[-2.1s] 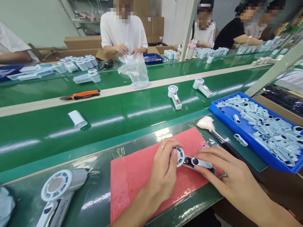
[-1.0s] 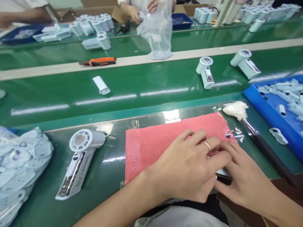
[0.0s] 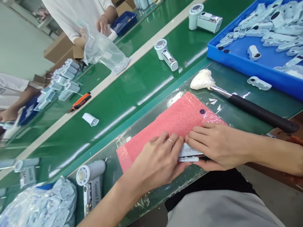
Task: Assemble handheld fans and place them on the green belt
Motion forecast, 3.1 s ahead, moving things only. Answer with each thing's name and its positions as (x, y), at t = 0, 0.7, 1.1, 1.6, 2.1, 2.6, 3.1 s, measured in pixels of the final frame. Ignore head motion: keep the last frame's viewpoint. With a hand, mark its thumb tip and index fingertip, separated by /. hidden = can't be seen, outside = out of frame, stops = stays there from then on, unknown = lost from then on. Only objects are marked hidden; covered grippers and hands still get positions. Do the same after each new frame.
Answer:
light blue handheld fan: (188, 152) (188, 152) (179, 120) (177, 117) (174, 121) (174, 122) (151, 109)
left hand: (192, 162)/(181, 144) (189, 159)/(183, 142) (173, 126)/(160, 102) (174, 123)/(160, 101) (171, 122)/(162, 100) (167, 120)/(164, 103) (151, 120)/(134, 107)
right hand: (192, 159)/(189, 146) (192, 156)/(186, 141) (190, 133)/(184, 123) (183, 138)/(178, 122) (179, 141)/(178, 126) (177, 140)/(181, 127) unknown

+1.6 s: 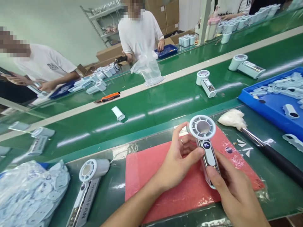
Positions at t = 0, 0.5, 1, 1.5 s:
light blue handheld fan: (206, 146) (200, 149) (200, 150) (181, 130)
left hand: (206, 153)/(190, 124) (201, 150)/(193, 125) (201, 147)/(197, 129) (178, 140)/(161, 121)
right hand: (207, 172)/(202, 151) (200, 173)/(201, 155) (198, 171)/(202, 156) unknown

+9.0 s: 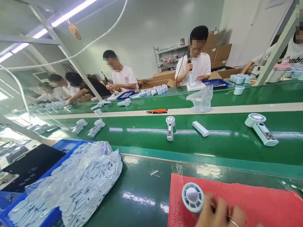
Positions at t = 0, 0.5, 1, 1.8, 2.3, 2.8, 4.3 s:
light blue handheld fan: (170, 127) (170, 127) (170, 127) (144, 174) (142, 177) stops
light blue handheld fan: (201, 205) (223, 222) (223, 218) (223, 220) (227, 224) outside outside
small light blue cover plate with black oval: hidden hidden outside (234, 224) outside hidden hidden
left hand: (243, 214)/(240, 221) outside/(224, 208) (184, 141)/(175, 131) (145, 183)/(141, 174) (190, 221)/(190, 192) outside outside

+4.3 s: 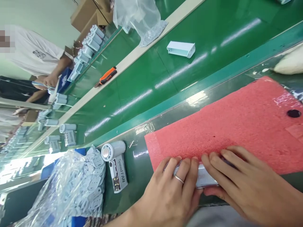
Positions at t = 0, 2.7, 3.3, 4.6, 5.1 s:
light blue handheld fan: (201, 176) hidden (203, 157) (196, 151) (205, 147)
hammer with white padded head: (291, 64) (291, 64) (291, 64) hidden (281, 199)

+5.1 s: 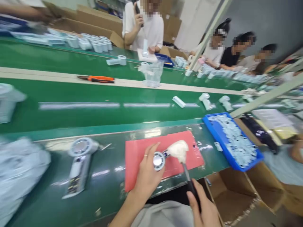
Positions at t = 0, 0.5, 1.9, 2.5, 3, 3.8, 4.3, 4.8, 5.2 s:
light blue handheld fan: (164, 157) (165, 157) (173, 165) (169, 151) (167, 154) (168, 155) (168, 166) (168, 168) (168, 163)
small light blue cover plate with black oval: hidden (169, 153) hidden (172, 151) (171, 153) (170, 157) (169, 160) (169, 164) (169, 166)
hammer with white padded head: (187, 173) hidden (210, 146) (215, 148) (189, 168) (209, 166) (214, 151) (206, 146) (206, 146)
left hand: (159, 160)/(158, 145) (160, 165)/(158, 144) (168, 177)/(175, 170) (166, 158)/(167, 146) (160, 156)/(172, 147) (159, 157)/(171, 138) (161, 170)/(167, 164) (165, 175)/(168, 160) (168, 167)/(169, 157)

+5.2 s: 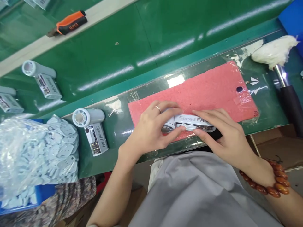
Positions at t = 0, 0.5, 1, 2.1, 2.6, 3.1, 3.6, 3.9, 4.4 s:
light blue handheld fan: (186, 122) (187, 119) (186, 115) (186, 129) (186, 129) (185, 130) (186, 130) (187, 128) (227, 137)
small light blue cover plate with black oval: (187, 127) (189, 123) (188, 116) hidden hidden hidden hidden hidden (232, 149)
left hand: (184, 128)/(186, 114) (185, 122)/(185, 111) (181, 103)/(185, 102) (182, 137)/(182, 120) (183, 138)/(182, 121) (181, 138)/(182, 122) (180, 137)/(183, 121) (185, 136)/(188, 117) unknown
right hand: (196, 130)/(193, 113) (195, 124)/(195, 111) (197, 124)/(196, 113) (186, 138)/(187, 120) (184, 136)/(187, 122) (183, 138)/(187, 118) (179, 140)/(180, 122) (186, 137)/(189, 120) (232, 162)/(224, 130)

